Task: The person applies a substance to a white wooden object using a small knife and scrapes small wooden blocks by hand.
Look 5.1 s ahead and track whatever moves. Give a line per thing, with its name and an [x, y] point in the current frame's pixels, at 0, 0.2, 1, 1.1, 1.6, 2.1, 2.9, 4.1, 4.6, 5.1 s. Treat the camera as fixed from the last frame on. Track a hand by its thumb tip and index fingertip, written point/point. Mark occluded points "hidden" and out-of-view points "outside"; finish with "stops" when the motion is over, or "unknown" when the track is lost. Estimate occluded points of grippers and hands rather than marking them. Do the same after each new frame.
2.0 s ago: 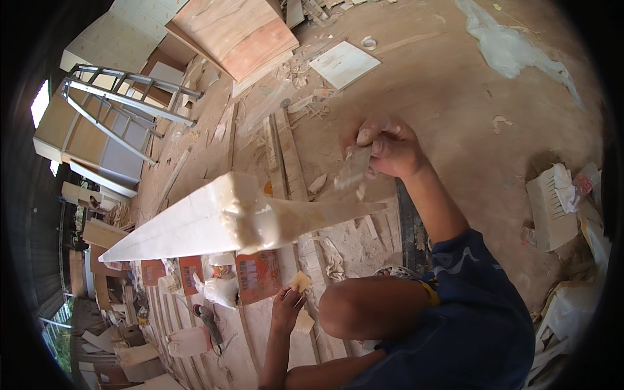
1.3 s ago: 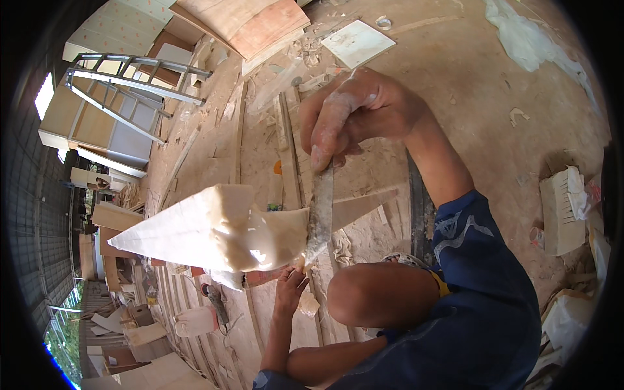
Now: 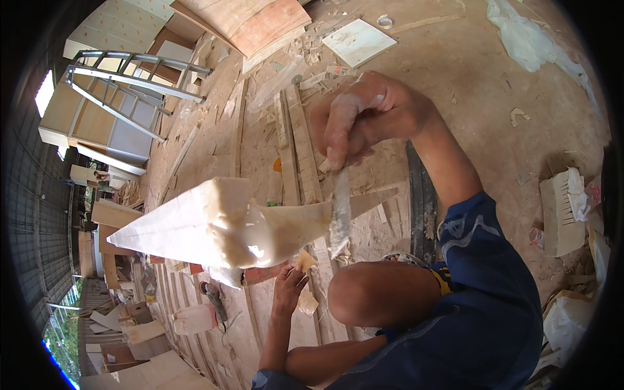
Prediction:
small metal knife blade: [340, 200] [389, 149] [396, 238] [396, 242] [329, 263] [331, 273] [303, 285] [310, 286] [307, 292] [300, 296]
small tan wood-grain piece: [304, 261] [308, 255] [290, 288] [296, 286] [308, 317] [308, 299] [301, 304] [304, 309] [304, 311] [301, 314]
left hand: [297, 267]/[298, 265] [298, 264]/[299, 260] [287, 292]/[290, 288] [291, 296]/[294, 291] [308, 324]/[308, 321] [307, 308]/[307, 305] [299, 312]/[298, 306] [299, 313]/[302, 308] [297, 315]/[301, 307] [294, 317]/[298, 309]
right hand: [353, 146]/[326, 155] [392, 113]/[367, 108] [432, 242]/[427, 235] [407, 250]/[399, 245] [340, 259]/[325, 261] [334, 270]/[332, 269] [307, 281]/[304, 281] [312, 279]/[308, 281] [313, 287]/[302, 288] [306, 291]/[294, 296]

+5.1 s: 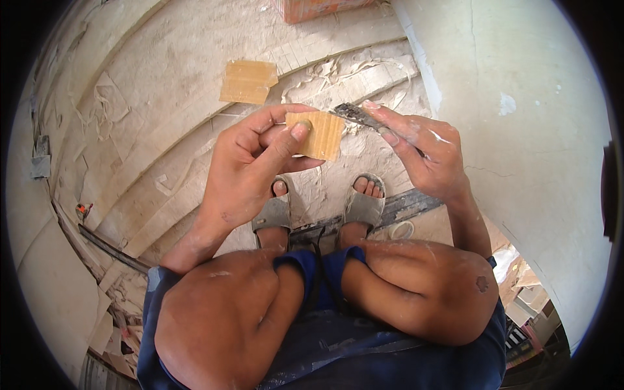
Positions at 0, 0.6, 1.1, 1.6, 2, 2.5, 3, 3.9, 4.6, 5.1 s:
small metal knife blade: [369, 120] [373, 140] [323, 98] [337, 111] [333, 89] [345, 112] [357, 76] [358, 69] [375, 105] [396, 99]
small tan wood-grain piece: [315, 135] [296, 118] [253, 107] [247, 109] [258, 110] [256, 112] [263, 114] [263, 111] [259, 111] [256, 114]
left hand: [300, 125]/[313, 114] [278, 115]/[287, 100] [237, 111]/[245, 102] [231, 113]/[240, 105] [241, 112]/[250, 103] [239, 114]/[247, 103] [246, 115]/[254, 105] [244, 112]/[254, 103] [239, 111]/[249, 102] [238, 116]/[247, 106]
right hand: [391, 136]/[372, 110] [392, 149]/[373, 121] [337, 113]/[327, 94] [351, 124]/[345, 107] [338, 93]/[337, 102] [352, 119]/[352, 129] [361, 81]/[360, 93] [374, 88]/[368, 67] [387, 131]/[381, 108] [412, 112]/[396, 101]

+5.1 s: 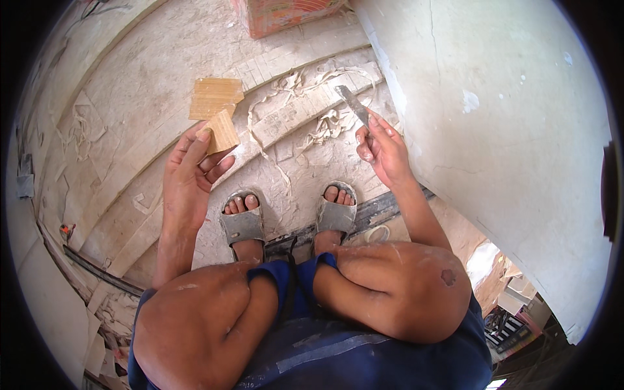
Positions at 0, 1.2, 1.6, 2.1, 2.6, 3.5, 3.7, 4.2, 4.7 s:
small metal knife blade: [357, 107] [351, 73] [348, 84] [374, 100] [337, 82] [322, 87] [313, 91] [305, 98] [313, 93]
small tan wood-grain piece: [219, 133] [228, 133] [221, 132] [232, 128] [259, 112] [261, 101] stops
left hand: [202, 135]/[211, 125] [210, 133]/[219, 124] [206, 134]/[214, 125] [209, 133]/[219, 123] [239, 121]/[247, 106] [242, 119]/[258, 94] [246, 120]/[262, 92] stops
right hand: [373, 119]/[358, 109] [358, 79]/[350, 86] [352, 90]/[349, 105] [375, 118]/[366, 116] [337, 111]/[329, 114] [338, 102]/[326, 98] [327, 109]/[321, 101] [316, 117]/[314, 109] [322, 112]/[317, 106]

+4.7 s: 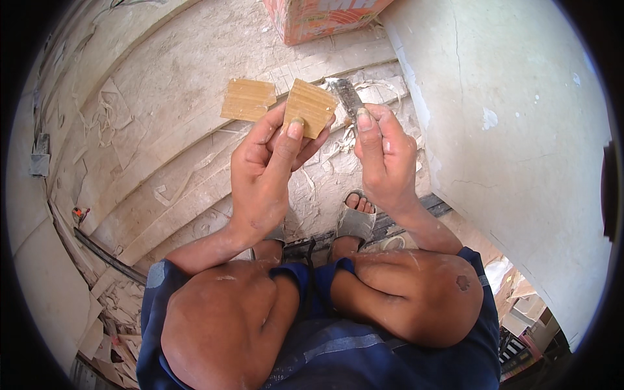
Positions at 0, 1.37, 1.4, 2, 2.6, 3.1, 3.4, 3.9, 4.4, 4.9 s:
small metal knife blade: [352, 102] [345, 107] [347, 106] [349, 108] [352, 130] [354, 136] [351, 135] [348, 152] [351, 139] [339, 134]
small tan wood-grain piece: [309, 108] [305, 111] [305, 112] [306, 112] [314, 151] [307, 155] [308, 157] [309, 164] [309, 150] [307, 150]
left hand: [294, 124]/[303, 99] [289, 124]/[300, 104] [289, 125]/[300, 103] [290, 125]/[304, 103] [300, 136]/[317, 133] [296, 137]/[314, 134] [298, 137]/[314, 136] [301, 146]/[317, 146] [296, 134]/[315, 131] [295, 135]/[313, 128]
right hand: [360, 120]/[354, 114] [354, 124]/[349, 121] [356, 125]/[351, 121] [360, 127]/[354, 119] [368, 137]/[367, 136] [370, 148]/[366, 137] [367, 148]/[363, 137] [366, 161]/[362, 151] [366, 151]/[358, 143] [354, 146]/[350, 140]

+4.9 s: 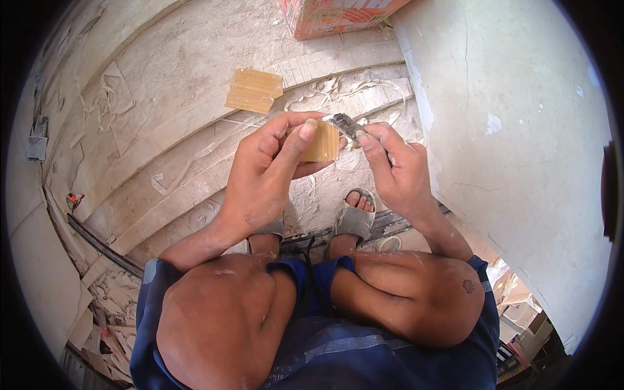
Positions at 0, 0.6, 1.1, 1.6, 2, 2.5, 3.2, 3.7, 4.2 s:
small metal knife blade: [350, 128] [348, 144] [355, 138] [343, 151] [349, 138] [344, 144] [354, 130] [347, 122] [342, 114]
small tan wood-grain piece: [319, 140] [316, 136] [317, 136] [312, 132] [313, 128] [311, 127] [301, 109] [307, 106] [306, 100]
left hand: [308, 124]/[325, 120] [304, 121]/[321, 118] [307, 121]/[322, 118] [303, 117]/[319, 113] [302, 114]/[318, 108] [300, 113]/[316, 107] [280, 98]/[299, 89] [285, 95]/[302, 84] [288, 91]/[303, 78]
right hand: [365, 140]/[361, 135] [364, 154]/[359, 141] [372, 153]/[367, 142] [360, 160]/[355, 150] [366, 150]/[361, 139] [358, 156]/[352, 150] [366, 144]/[357, 146] [355, 139]/[351, 135] [350, 131]/[346, 130]

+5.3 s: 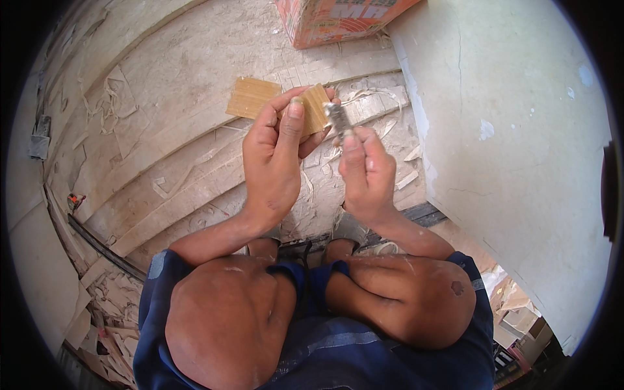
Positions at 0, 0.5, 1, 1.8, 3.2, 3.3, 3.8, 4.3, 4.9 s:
small metal knife blade: [340, 121] [325, 123] [348, 111] [337, 127] [327, 138] [327, 139] [321, 143] [343, 138] [327, 144]
small tan wood-grain piece: [311, 109] [315, 105] [320, 106] [320, 129] [322, 128] [322, 128] [325, 127] [319, 137] [325, 136]
left hand: [295, 102]/[311, 89] [286, 99]/[313, 83] [296, 109]/[315, 79] [326, 156]/[321, 96] unknown
right hand: [345, 141]/[340, 138] [334, 140]/[332, 137] [356, 127]/[349, 128] [348, 144]/[342, 146] [340, 154]/[333, 155] [339, 155]/[333, 158] [334, 159]/[327, 163] [358, 146]/[346, 164] [339, 156]/[330, 182]

